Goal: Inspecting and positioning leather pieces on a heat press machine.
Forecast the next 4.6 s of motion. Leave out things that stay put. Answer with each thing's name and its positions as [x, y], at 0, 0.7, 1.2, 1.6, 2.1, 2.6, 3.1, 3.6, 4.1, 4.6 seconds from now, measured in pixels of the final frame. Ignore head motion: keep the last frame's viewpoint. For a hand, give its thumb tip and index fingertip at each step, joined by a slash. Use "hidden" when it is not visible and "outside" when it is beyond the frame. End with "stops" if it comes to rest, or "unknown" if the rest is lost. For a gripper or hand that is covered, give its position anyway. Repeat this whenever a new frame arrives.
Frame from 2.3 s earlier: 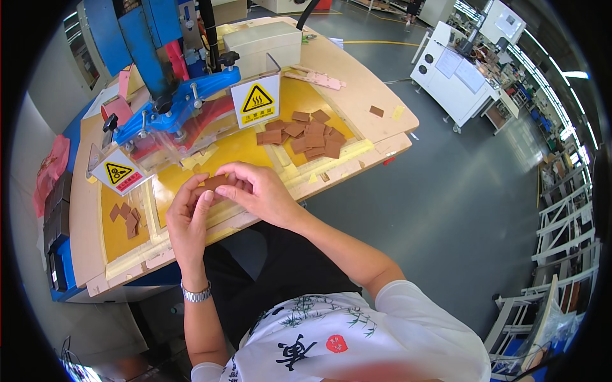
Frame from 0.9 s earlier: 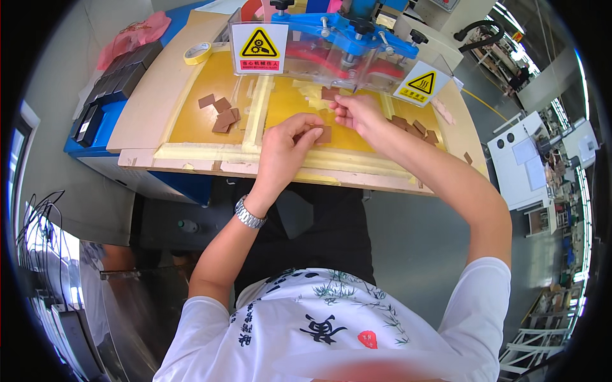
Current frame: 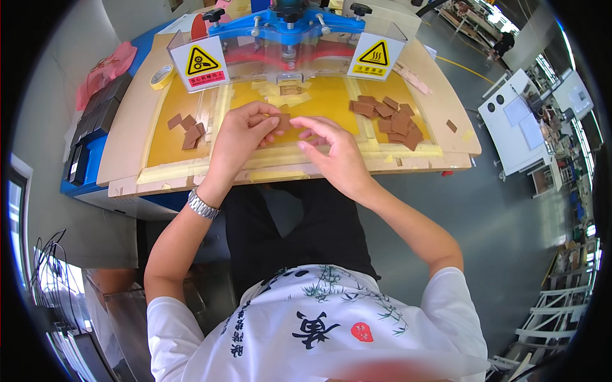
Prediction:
brown leather piece: [281, 122] [298, 94] [289, 90] [289, 90] [289, 89] [291, 90] [294, 89] [292, 88] stops
left hand: [278, 118]/[279, 114] [260, 115]/[261, 104] [264, 113]/[273, 96] [276, 106]/[284, 90] [280, 105]/[284, 88] [284, 103]/[289, 84] [284, 104]/[291, 83] [278, 102]/[284, 87] [207, 119]/[208, 104] [174, 124]/[175, 119]
right hand: [301, 147]/[294, 122] [307, 108]/[306, 91] [295, 105]/[297, 86] [299, 105]/[299, 87] [303, 107]/[300, 93] [305, 106]/[299, 85] [304, 103]/[303, 82] [305, 104]/[302, 89] [317, 131]/[310, 124] [357, 121]/[357, 114]

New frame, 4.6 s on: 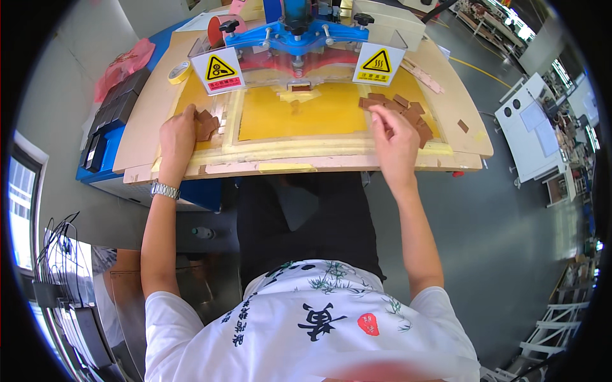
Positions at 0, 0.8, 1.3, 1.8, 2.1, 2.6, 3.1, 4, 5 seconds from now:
brown leather piece: hidden [189, 114] [284, 118] [283, 122] [297, 117] [310, 125] [310, 130] [290, 123] hidden
left hand: [192, 117]/[193, 112] [185, 116]/[188, 104] [274, 116]/[280, 105] [275, 120]/[279, 109] [284, 118]/[287, 107] [302, 121]/[305, 117] [306, 129]/[308, 117] [283, 125]/[283, 117] unknown
right hand: [367, 118]/[367, 112] [391, 108]/[394, 108] [407, 107]/[408, 107] [402, 107]/[403, 105] [354, 113]/[351, 105] [321, 123]/[318, 120] [317, 130]/[315, 121] [315, 135]/[318, 111] [323, 129]/[328, 109]

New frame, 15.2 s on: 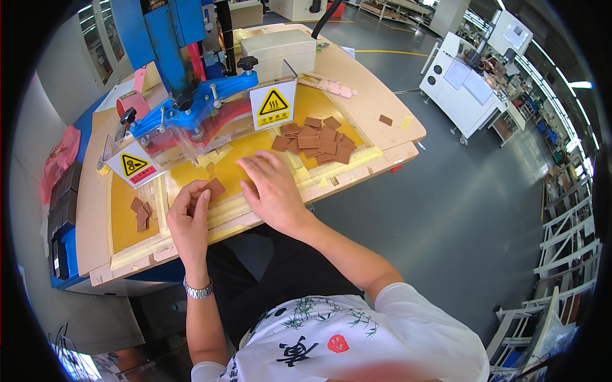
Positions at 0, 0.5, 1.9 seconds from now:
left hand: [206, 192]/[205, 185] [206, 191]/[205, 184] [217, 186]/[214, 177]
right hand: [246, 183]/[244, 160] [249, 180]/[247, 159] [227, 135]/[227, 137]

